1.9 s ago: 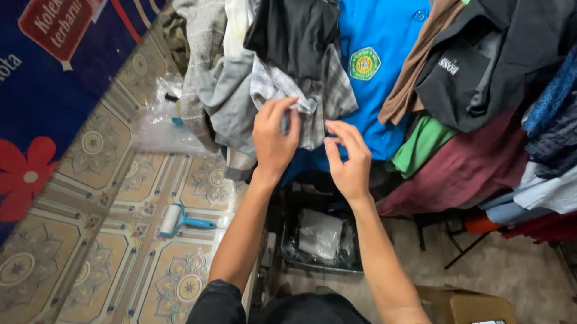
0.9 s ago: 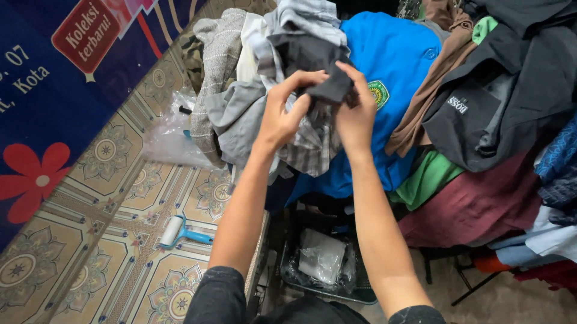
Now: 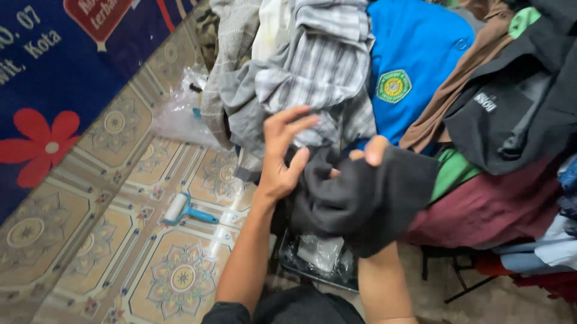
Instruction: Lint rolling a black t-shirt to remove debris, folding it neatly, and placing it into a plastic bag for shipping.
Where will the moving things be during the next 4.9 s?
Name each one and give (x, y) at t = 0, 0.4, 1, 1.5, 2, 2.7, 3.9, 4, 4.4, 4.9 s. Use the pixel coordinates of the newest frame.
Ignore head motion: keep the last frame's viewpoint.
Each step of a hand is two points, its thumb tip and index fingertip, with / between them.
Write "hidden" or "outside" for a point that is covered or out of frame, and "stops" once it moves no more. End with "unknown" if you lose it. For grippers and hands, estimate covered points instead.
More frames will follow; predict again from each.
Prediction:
black t-shirt: (361, 196) (326, 192) (296, 181) (294, 201) (287, 194) (303, 214) (315, 200) stops
blue lint roller: (186, 211) (186, 211) (186, 211) (186, 211) (383, 176) (392, 198) stops
left hand: (307, 150)/(319, 120) (295, 161)/(303, 157) (269, 168)/(271, 155) (268, 181)/(273, 177) (284, 200)/(283, 185) (286, 197)/(288, 195) (280, 205)/(281, 203) (277, 201)/(278, 200) (281, 190)/(279, 177) (289, 201)/(271, 181)
right hand: (353, 158)/(358, 153) (330, 150)/(338, 142) (313, 175)/(320, 168) (329, 186)/(330, 177) (354, 192)/(369, 177) (317, 205)/(316, 197) (355, 190)/(355, 189) (365, 187)/(362, 186) (334, 207)/(327, 190) (341, 210)/(336, 205)

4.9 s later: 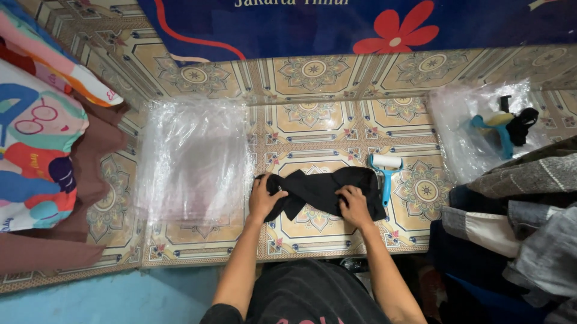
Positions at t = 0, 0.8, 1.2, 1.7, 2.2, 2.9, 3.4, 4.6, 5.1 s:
black t-shirt: (316, 192) (320, 194) (325, 163) (304, 170) (309, 183) (302, 180) (307, 176) (308, 178) (311, 180)
left hand: (288, 193)/(270, 174) (263, 163)/(263, 157) (306, 165)/(303, 162) (265, 134)/(266, 138) (264, 148)/(264, 146) (300, 212)/(296, 194) (273, 177)/(279, 165) (270, 164)/(269, 167) (270, 186)/(266, 175)
right hand: (341, 201)/(336, 196) (384, 147)/(386, 150) (299, 187)/(317, 157) (363, 136)/(361, 135) (363, 159)/(361, 154) (341, 192)/(340, 192) (328, 194)/(338, 168) (342, 182)/(346, 178) (381, 175)/(376, 168)

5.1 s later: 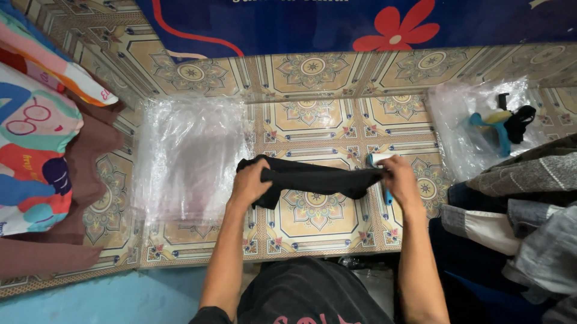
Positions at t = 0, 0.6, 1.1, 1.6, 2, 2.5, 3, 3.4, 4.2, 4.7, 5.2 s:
black t-shirt: (311, 178) (315, 119) (303, 155) (303, 160) stops
blue lint roller: (384, 167) (384, 167) (384, 167) (395, 161) (363, 167) (373, 161) (348, 174) (336, 187) (303, 179) (284, 176) (277, 162)
left hand: (270, 184)/(267, 173) (249, 111)/(248, 84) (270, 210)/(272, 199) (306, 205)/(306, 188) (310, 206)/(311, 187) (311, 200)/(307, 177) (308, 199)/(305, 176) (304, 195)/(303, 178) (306, 190)/(305, 196) (287, 196)/(282, 184) (281, 178)/(274, 166)
right hand: (382, 173)/(377, 165) (443, 112)/(436, 112) (374, 194)/(368, 188) (393, 180)/(400, 173) (360, 190)/(367, 174) (371, 174)/(377, 165) (351, 180)/(350, 170) (346, 193)/(343, 182) (337, 194)/(338, 175) stops

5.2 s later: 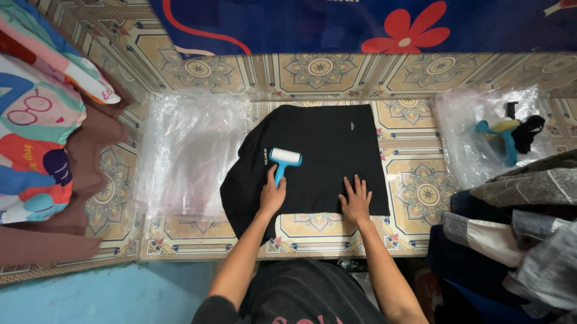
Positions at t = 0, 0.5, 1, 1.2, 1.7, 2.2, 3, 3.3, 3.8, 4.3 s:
black t-shirt: (307, 162) (307, 162) (307, 162) (307, 162) (313, 167) (310, 172) (316, 174) (310, 167) stops
blue lint roller: (283, 164) (274, 160) (266, 189) (269, 172) (269, 188) (275, 175) (313, 179) (318, 171) (281, 176) (251, 163)
left hand: (284, 179)/(277, 167) (275, 176)/(270, 169) (268, 210)/(262, 195) (273, 191)/(266, 178) (272, 208)/(268, 192) (279, 191)/(277, 181) (255, 147)/(253, 150) (246, 123)/(238, 112) (292, 187)/(290, 187) (260, 177)/(258, 176)
right hand: (340, 196)/(345, 178) (318, 191)/(318, 172) (307, 195)/(304, 174) (303, 192)/(302, 173) (316, 197)/(313, 179) (277, 183)/(280, 179) (324, 190)/(326, 177) (333, 185)/(333, 170) (306, 188)/(302, 182) (328, 192)/(331, 177)

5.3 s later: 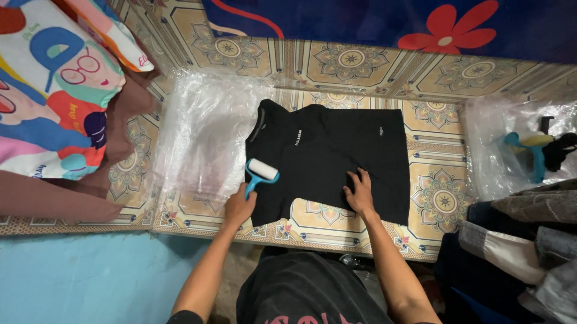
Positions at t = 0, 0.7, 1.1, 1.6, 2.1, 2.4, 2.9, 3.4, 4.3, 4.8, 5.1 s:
black t-shirt: (326, 159) (326, 159) (326, 159) (326, 159) (326, 159) (326, 159) (319, 173) (321, 173) (320, 180) stops
blue lint roller: (258, 176) (284, 177) (305, 189) (271, 179) (338, 178) (353, 178) (390, 166) (384, 171) (393, 172) (372, 158) (352, 149)
left hand: (254, 193)/(251, 189) (273, 194)/(272, 186) (295, 197)/(291, 194) (263, 190)/(255, 189) (329, 193)/(332, 188) (319, 192)/(322, 188) (309, 208)/(309, 208) (343, 214)/(353, 203) (329, 198)/(325, 171) (327, 199)/(325, 173) (322, 196)/(324, 174)
right hand: (345, 188)/(348, 172) (344, 187)/(347, 171) (350, 186)/(347, 173) (349, 188)/(349, 174) (329, 183)/(333, 185) (359, 190)/(369, 177) (397, 172)/(402, 166) (390, 174)/(393, 166) (399, 185)/(400, 173) (383, 168)/(383, 156) (357, 165)/(360, 151)

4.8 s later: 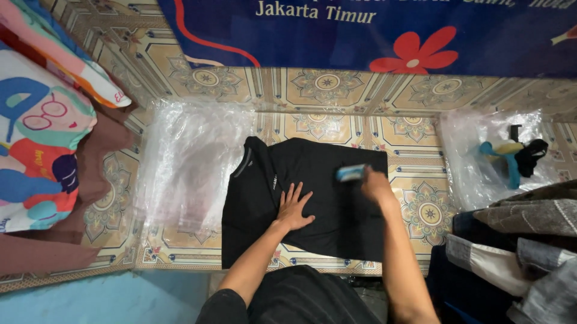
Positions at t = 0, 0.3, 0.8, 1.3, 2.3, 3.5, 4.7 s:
blue lint roller: (355, 174) (334, 167) (336, 181) (339, 177) (294, 179) (284, 167) (253, 186)
left hand: (314, 218)/(311, 193) (309, 216)/(310, 193) (276, 202)/(272, 180) (251, 187)/(243, 168) (292, 182)/(294, 189) (284, 190)/(282, 171) (261, 206)/(252, 189)
right hand: (366, 183)/(365, 171) (340, 182)/(342, 168) (345, 191)/(343, 173) (356, 185)/(347, 171) (302, 196)/(300, 185) (327, 201)/(333, 182) (326, 200)/(332, 183)

